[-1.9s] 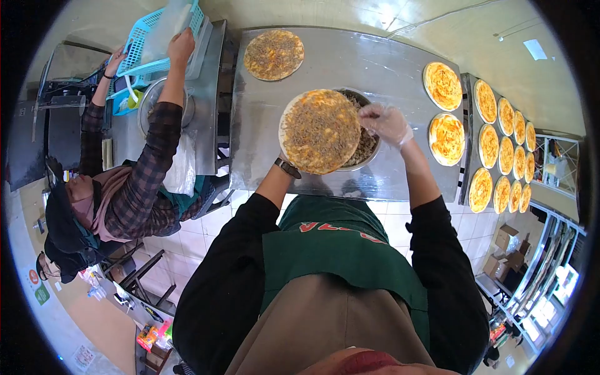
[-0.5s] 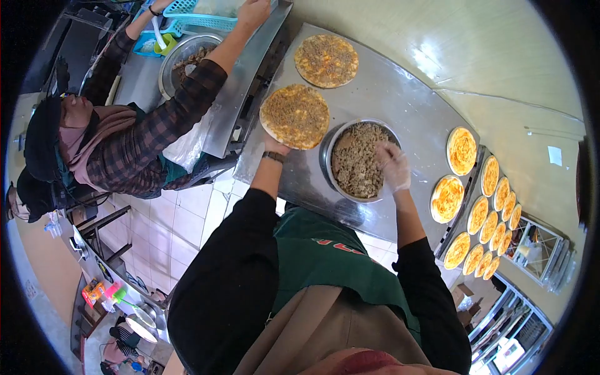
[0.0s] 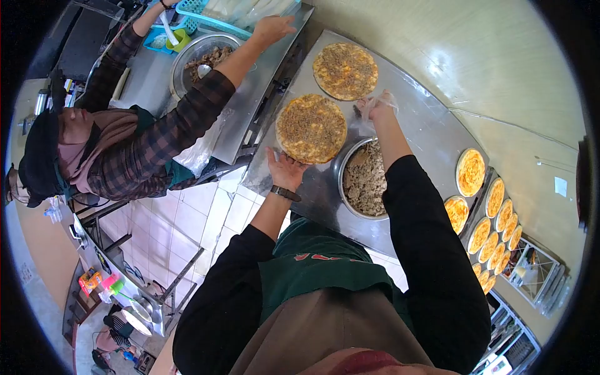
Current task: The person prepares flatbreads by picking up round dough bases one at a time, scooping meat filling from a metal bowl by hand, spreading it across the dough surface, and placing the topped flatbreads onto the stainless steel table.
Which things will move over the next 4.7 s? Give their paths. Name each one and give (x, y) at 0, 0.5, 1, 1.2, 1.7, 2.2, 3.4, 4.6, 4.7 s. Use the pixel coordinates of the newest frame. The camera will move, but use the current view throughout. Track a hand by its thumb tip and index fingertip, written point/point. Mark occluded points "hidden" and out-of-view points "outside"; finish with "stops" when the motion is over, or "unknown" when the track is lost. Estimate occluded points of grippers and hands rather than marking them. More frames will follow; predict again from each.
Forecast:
metal bowl of meat filling: (374, 178) (374, 178) (376, 178) (384, 191) (418, 241) (419, 245) (449, 236) (460, 249) (460, 249)
left hand: (265, 147)/(290, 143) (277, 137)/(296, 137) (349, 149)/(349, 150) (369, 167)/(360, 161) (449, 198)/(441, 196) (453, 188)/(445, 204) unknown
right hand: (384, 88)/(369, 93) (387, 82)/(377, 85) (409, 195)/(412, 188) (414, 211)/(418, 203) (440, 249)/(444, 241) (433, 258)/(439, 250) (465, 244)/(468, 240) (456, 249)/(454, 242) (458, 252)/(457, 244)

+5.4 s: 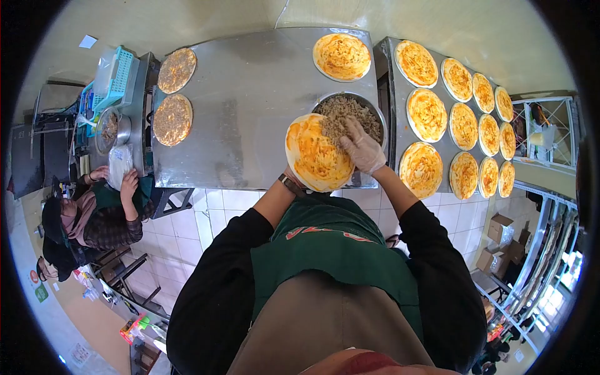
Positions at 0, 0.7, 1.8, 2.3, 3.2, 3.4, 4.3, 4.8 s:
round flatbread with orange sauce: hidden hidden hidden hidden (325, 139) (332, 141) (303, 133) (316, 139)
right hand: (341, 141)/(346, 121) (341, 143)/(348, 119) (342, 134)/(337, 125) (332, 140)/(336, 119) (371, 131)/(352, 128) (377, 115)/(353, 113) (346, 134)/(341, 125) (345, 126)/(341, 115)

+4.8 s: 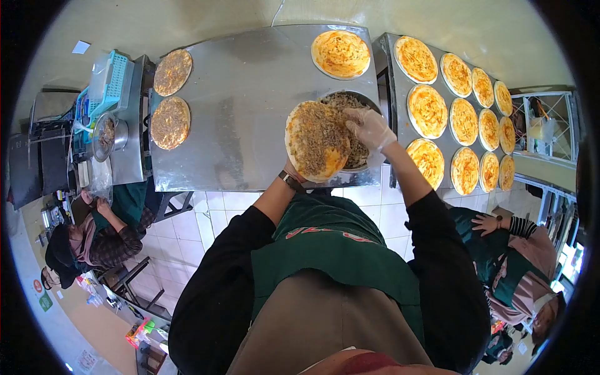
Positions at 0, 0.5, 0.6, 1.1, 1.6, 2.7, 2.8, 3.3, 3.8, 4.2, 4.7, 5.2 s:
round flatbread with orange sauce: (318, 141) (319, 144) (321, 143) (328, 144) hidden hidden (315, 129) (317, 135) (326, 134) hidden hidden hidden
right hand: (347, 125)/(342, 114) (335, 154)/(346, 126) (341, 147)/(355, 123) (368, 126)/(358, 123) (346, 144)/(347, 126) (330, 148)/(335, 120) (333, 147)/(345, 121) (330, 144)/(338, 114) (354, 128)/(363, 114) (360, 130)/(358, 121) (353, 133)/(348, 128) (350, 128)/(349, 125)

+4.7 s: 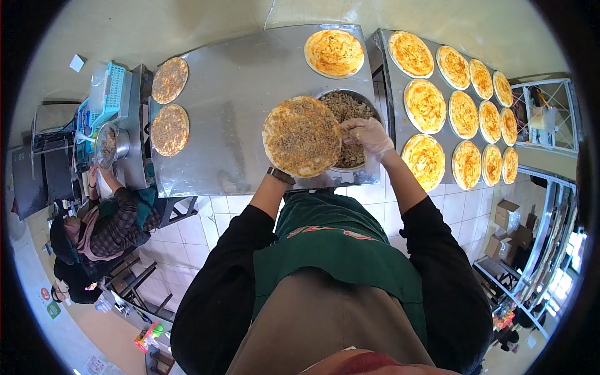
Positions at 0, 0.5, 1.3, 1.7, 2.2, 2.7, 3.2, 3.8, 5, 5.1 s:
round flatbread with orange sauce: hidden hidden (323, 141) hidden hidden hidden (199, 186) (190, 183) (173, 177) (173, 177)
right hand: (348, 132)/(344, 128) (345, 127)/(345, 124) (352, 118)/(352, 112) (354, 141)/(357, 140) (354, 142)/(353, 138) (333, 135)/(331, 132) (195, 118)/(195, 131) (191, 109)/(183, 128) (327, 139)/(339, 116) (330, 138)/(343, 118)

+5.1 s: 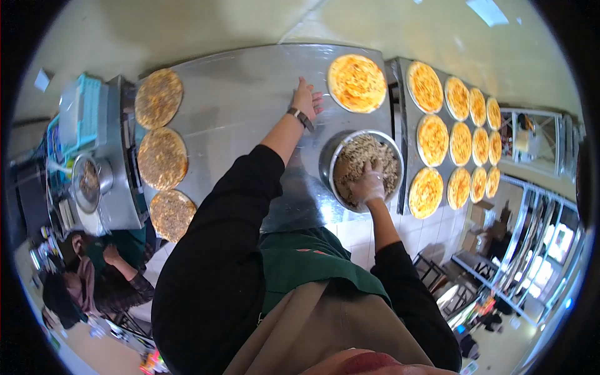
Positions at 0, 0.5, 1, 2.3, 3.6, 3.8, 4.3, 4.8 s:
round flatbread with orange sauce: (356, 83) (358, 81) (332, 86) (344, 195) (350, 193) (354, 190) (337, 191) (336, 183)
left hand: (301, 75)/(313, 87) (323, 72)/(341, 75) (316, 71)/(333, 70) (336, 178)/(359, 177) (342, 183)/(362, 179) (346, 183)/(368, 180) (322, 182)/(344, 176) (324, 175)/(345, 167)
right hand: (354, 180)/(367, 160) (363, 183)/(377, 159) (374, 173)/(377, 162) (375, 184)/(368, 167) (376, 197)/(384, 179) (399, 177)/(385, 163) (366, 182)/(373, 163) (379, 183)/(372, 170)

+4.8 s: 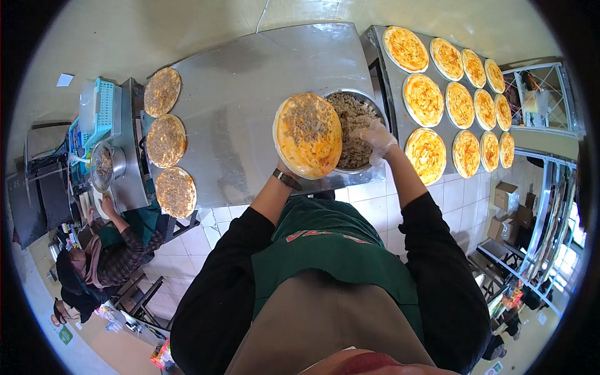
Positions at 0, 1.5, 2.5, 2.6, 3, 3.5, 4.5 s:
round flatbread with orange sauce: (307, 136) (326, 138) (321, 132) (322, 135) (321, 142) (328, 144) hidden
left hand: (291, 127)/(313, 119) (300, 121)/(328, 116) (289, 117)/(323, 108) (291, 119)/(326, 109) (294, 126)/(324, 119) (297, 127)/(329, 121) unknown
right hand: (354, 134)/(347, 123) (382, 105)/(357, 103) (347, 127)/(341, 114) (345, 127)/(343, 115) (345, 149)/(349, 123) (355, 127)/(355, 110) (349, 143)/(352, 134)

